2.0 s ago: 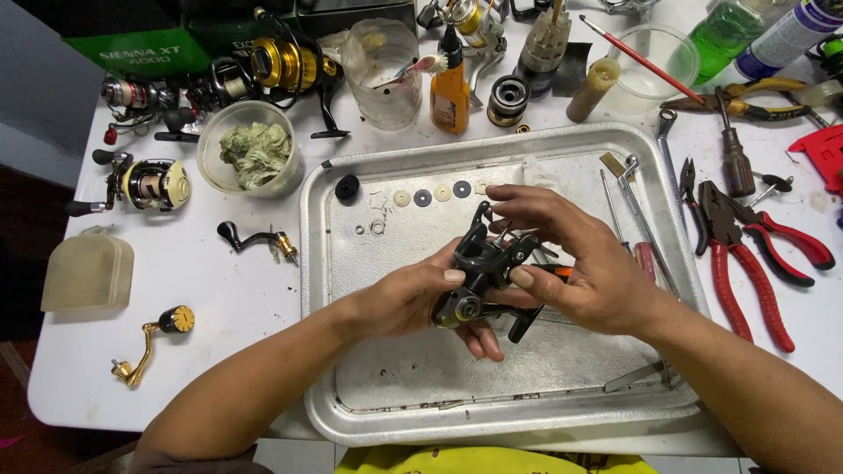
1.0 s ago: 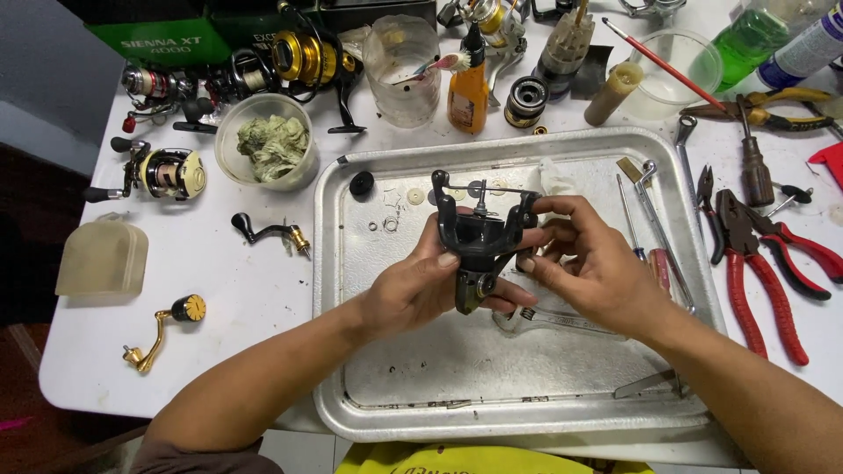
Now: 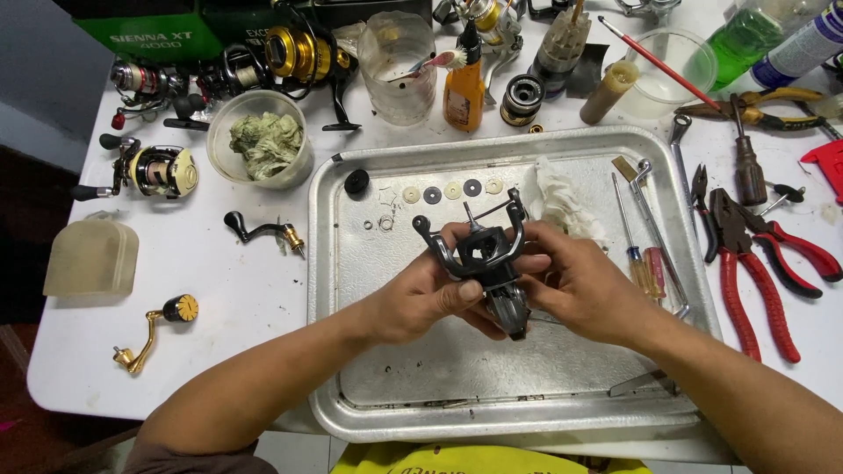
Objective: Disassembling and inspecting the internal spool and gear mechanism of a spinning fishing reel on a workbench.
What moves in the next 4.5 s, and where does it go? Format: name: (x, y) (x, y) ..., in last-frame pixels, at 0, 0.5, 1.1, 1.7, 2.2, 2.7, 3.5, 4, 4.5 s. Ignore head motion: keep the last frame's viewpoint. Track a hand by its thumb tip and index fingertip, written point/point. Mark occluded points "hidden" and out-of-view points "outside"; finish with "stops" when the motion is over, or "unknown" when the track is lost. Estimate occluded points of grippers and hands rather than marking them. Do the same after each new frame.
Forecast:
black spinning reel body: (486, 263) (481, 258) (471, 257) (469, 270) (487, 279) (482, 284) (487, 297) (487, 296) (499, 277)
left hand: (479, 290)/(496, 239) (468, 274)/(497, 238) (443, 267)/(488, 234) (446, 292)/(474, 250) (478, 317)/(483, 254) (488, 349)/(481, 253) (489, 358)/(489, 269) (489, 358)/(488, 268) (497, 324)/(509, 252)
right hand: (520, 279)/(505, 244) (517, 293)/(509, 287) (530, 275)/(531, 266) (523, 279)/(532, 264) (532, 296)/(532, 286) (564, 306)/(572, 296) (524, 332)/(528, 336) (518, 328)/(527, 340) (559, 282)/(569, 226)

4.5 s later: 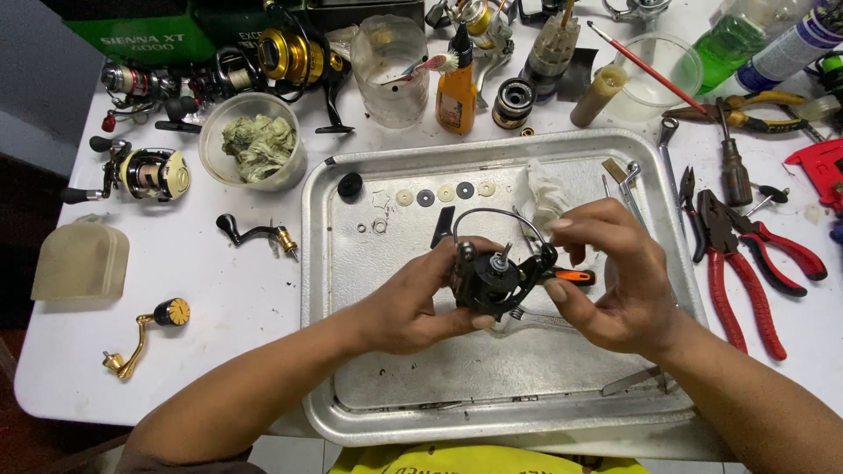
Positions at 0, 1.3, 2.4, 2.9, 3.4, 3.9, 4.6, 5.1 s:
black spinning reel body: (491, 276) (477, 288) (479, 280) (461, 273) (465, 278) (473, 291) (470, 299) (474, 301)
left hand: (490, 323)/(500, 252) (461, 274)/(474, 261) (487, 305)/(481, 208) (485, 298)/(472, 223) (494, 314)/(479, 257) (495, 333)/(503, 283) (496, 341)/(498, 295) (494, 341)/(501, 291)
right hand: (550, 281)/(559, 226) (500, 368)/(493, 222) (476, 346)/(498, 223) (515, 281)/(515, 251) (501, 286)/(505, 270) (516, 279)/(519, 271) (512, 296)/(519, 293) (523, 294)/(522, 288)

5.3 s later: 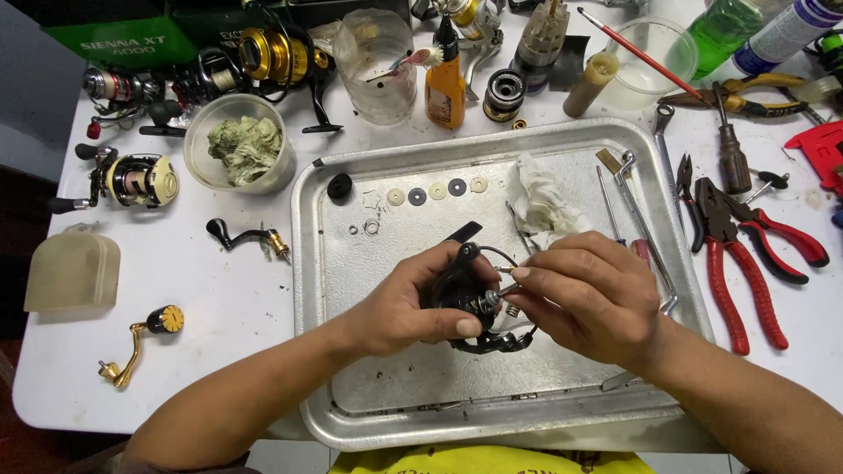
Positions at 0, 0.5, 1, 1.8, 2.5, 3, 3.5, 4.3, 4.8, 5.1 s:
black spinning reel body: (468, 300) (464, 293) (460, 276) (409, 206) (411, 205) (410, 201) (427, 227) (430, 280) stops
flat metal blade tool: (620, 381) (620, 381) (620, 381) (620, 381) (620, 381) (614, 375) (613, 344) (427, 264) (437, 261) (436, 260)
orange and black screwdriver: (513, 270) (513, 270) (513, 270) (542, 272) (541, 274) (550, 267) stops
left hand: (480, 334)/(493, 279) (474, 304)/(493, 264) (461, 285)/(478, 248) (418, 215)/(415, 179) (425, 217)/(430, 181) (423, 215)/(426, 178) (440, 247)/(449, 206) (457, 314)/(459, 261) stops
right hand: (509, 284)/(511, 275) (508, 278)/(512, 268) (525, 255)/(535, 239) (545, 288)/(548, 268) (560, 317)/(555, 293) (626, 374)/(629, 368) (630, 355)/(620, 348) (522, 285)/(525, 274) (524, 289)/(525, 273) (528, 293)/(519, 275)

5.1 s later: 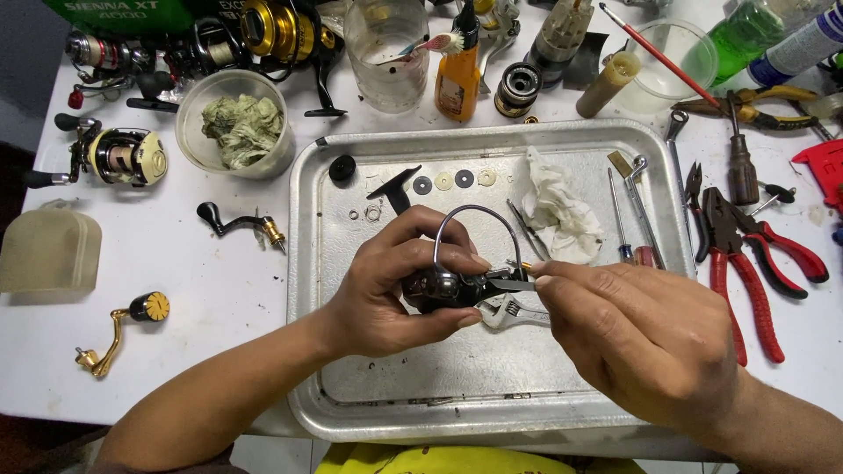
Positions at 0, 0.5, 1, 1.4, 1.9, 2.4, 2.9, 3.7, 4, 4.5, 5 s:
black spinning reel body: (445, 283) (444, 283) (443, 277) (447, 275) (457, 274) (458, 273) (457, 273) (455, 276) (452, 276) (465, 293) (465, 291)
flat metal blade tool: (514, 284) (511, 268) (501, 275) (501, 266) (506, 258) (505, 252) (504, 254) (512, 260) (513, 260) (524, 269) (527, 269)
left hand: (475, 315)/(476, 263) (476, 313)/(475, 262) (476, 300)/(464, 246) (476, 306)/(467, 237) (484, 315)/(471, 230) (486, 313)/(472, 227) (485, 313)/(469, 229) (482, 311)/(471, 237) (474, 310)/(477, 234) (475, 332)/(489, 264) (486, 334)/(487, 255)
right hand: (551, 303)/(543, 283) (556, 303)/(539, 284) (533, 312)/(522, 278) (516, 305)/(521, 273) (525, 289)/(524, 267) (524, 287)/(522, 261) (521, 284)/(524, 262) (526, 284)/(536, 262) (533, 272)/(531, 263) (558, 285)/(548, 273) (555, 283)/(552, 276)

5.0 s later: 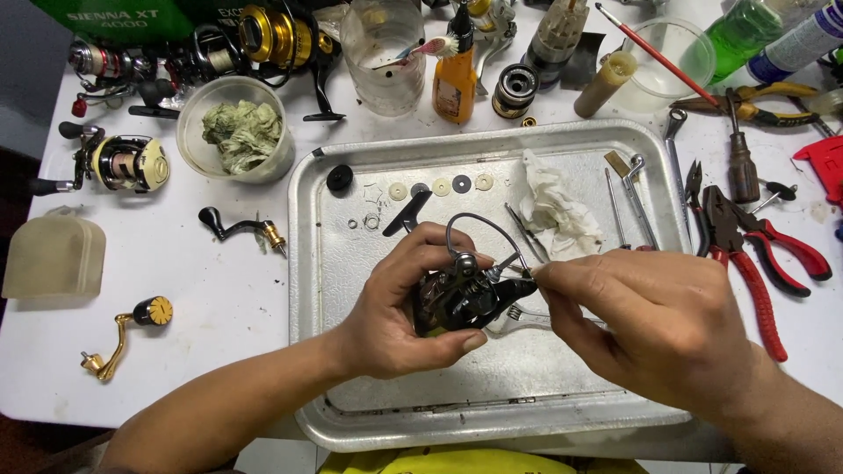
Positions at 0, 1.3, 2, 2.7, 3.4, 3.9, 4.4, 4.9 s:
black spinning reel body: (458, 295) (456, 299) (457, 291) (457, 277) (464, 285) (459, 288) (460, 297) (460, 300)
flat metal blade tool: (519, 273) (521, 279) (518, 279) (526, 252) (532, 268) (518, 271) (515, 280) (516, 285)
left hand: (480, 337)/(480, 258) (482, 346)/(479, 265) (474, 337)/(476, 257) (435, 275)/(471, 220) (468, 321)/(446, 264) (475, 326)/(483, 257) (477, 335)/(488, 268) (478, 340)/(486, 274)
right hand: (548, 286)/(545, 279) (551, 290)/(547, 277) (551, 290)/(542, 277) (556, 264)/(552, 254) (562, 271)/(564, 261) (547, 293)/(538, 269) (546, 293)/(531, 275) (547, 299)/(535, 280)

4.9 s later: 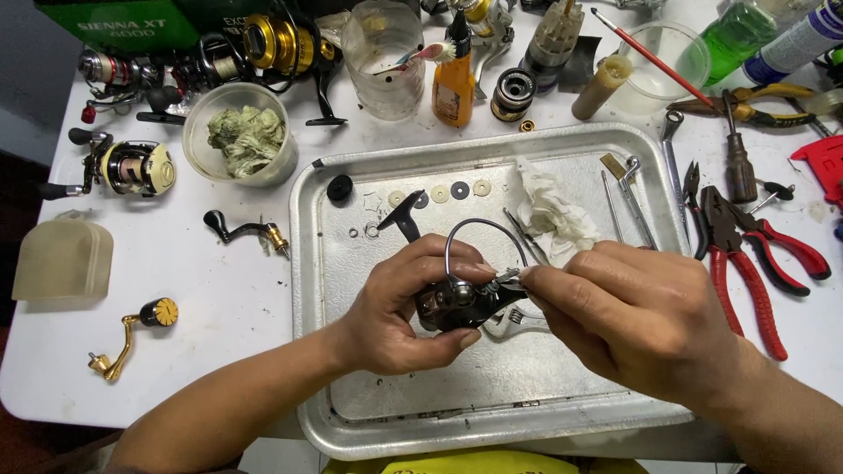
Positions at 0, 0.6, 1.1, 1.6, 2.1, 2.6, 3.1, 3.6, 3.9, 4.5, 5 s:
black spinning reel body: (457, 298) (456, 300) (455, 299) (459, 290) (472, 290) (473, 291) (470, 286) (463, 276) (467, 280) (460, 299) (454, 297)
flat metal blade tool: (511, 282) (513, 280) (511, 281) (508, 269) (514, 263) (517, 263) (549, 228) hidden hidden hidden hidden
left hand: (475, 337)/(483, 271) (478, 337)/(485, 277) (477, 331)/(483, 277) (479, 330)/(475, 259) (479, 331)/(477, 251) (484, 331)/(484, 247) (473, 327)/(479, 247) (450, 317)/(457, 233) (441, 317)/(461, 235) (494, 337)/(489, 290) (486, 317)/(488, 290)
right hand: (542, 296)/(530, 277) (542, 299)/(529, 284) (544, 294)/(527, 283) (530, 288)/(517, 255) (534, 278)/(523, 251) (525, 269)/(528, 248) (570, 255)/(573, 230) (529, 265)/(525, 260) (506, 278)/(515, 261) (497, 313)/(498, 296) (496, 306)/(495, 294)

